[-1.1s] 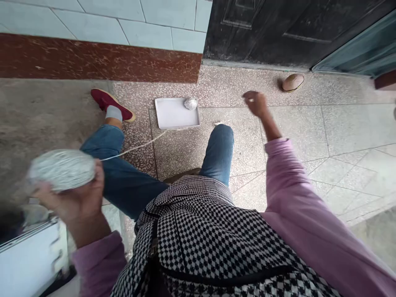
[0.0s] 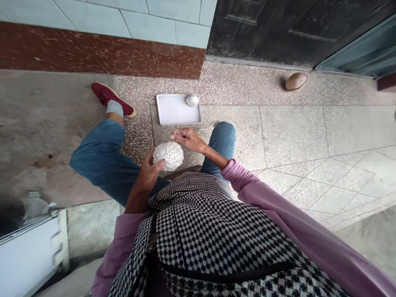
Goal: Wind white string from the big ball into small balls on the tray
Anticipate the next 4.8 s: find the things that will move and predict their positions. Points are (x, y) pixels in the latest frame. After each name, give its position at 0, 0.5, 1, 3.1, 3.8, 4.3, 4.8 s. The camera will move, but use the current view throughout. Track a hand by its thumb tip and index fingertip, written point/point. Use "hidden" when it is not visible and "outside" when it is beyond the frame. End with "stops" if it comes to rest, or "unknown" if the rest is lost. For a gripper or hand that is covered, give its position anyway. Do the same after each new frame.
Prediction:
large white string ball: (168, 156) (160, 150) (164, 154) (93, 152) (156, 147) (166, 151) (168, 152)
left hand: (166, 159)/(162, 149) (168, 154)/(155, 144) (156, 157)/(160, 146) (83, 153)/(96, 149) (163, 149)/(147, 145) (162, 154)/(163, 144) (171, 159)/(158, 148)
right hand: (157, 133)/(175, 142) (161, 163)/(173, 165) (162, 144)/(178, 153) (215, 106)/(212, 106) (159, 160)/(170, 163) (163, 145)/(181, 154) (166, 138)/(177, 144)

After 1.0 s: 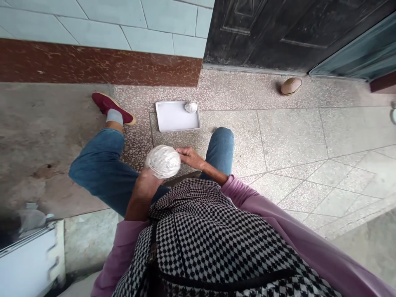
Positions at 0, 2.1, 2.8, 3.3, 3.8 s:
large white string ball: (163, 161) (93, 161) (155, 153) (166, 158) (168, 159)
left hand: (156, 165)/(160, 153) (82, 163)/(96, 158) (162, 156)/(147, 152) (162, 161)/(163, 151) (171, 165)/(158, 154)
right hand: (162, 151)/(178, 159) (214, 112)/(210, 112) (159, 168)/(169, 170) (163, 152)/(181, 160) (166, 145)/(176, 151)

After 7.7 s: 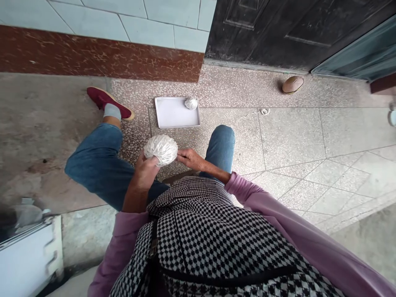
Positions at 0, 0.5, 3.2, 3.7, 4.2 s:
large white string ball: (161, 149) (174, 159) hidden hidden (151, 150)
left hand: (162, 156)/(158, 145) (175, 166)/(167, 151) unknown
right hand: (163, 158)/(177, 162) (163, 139)/(179, 145) (220, 99)/(226, 108) unknown

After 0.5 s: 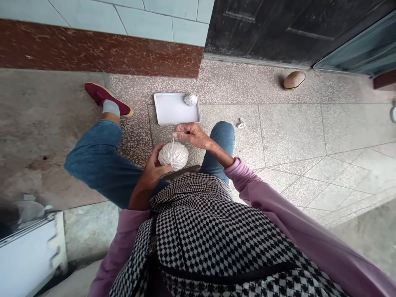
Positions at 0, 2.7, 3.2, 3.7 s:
large white string ball: (173, 155) hidden hidden (151, 146)
right hand: (162, 135)/(178, 141) (220, 94)/(226, 104) unknown

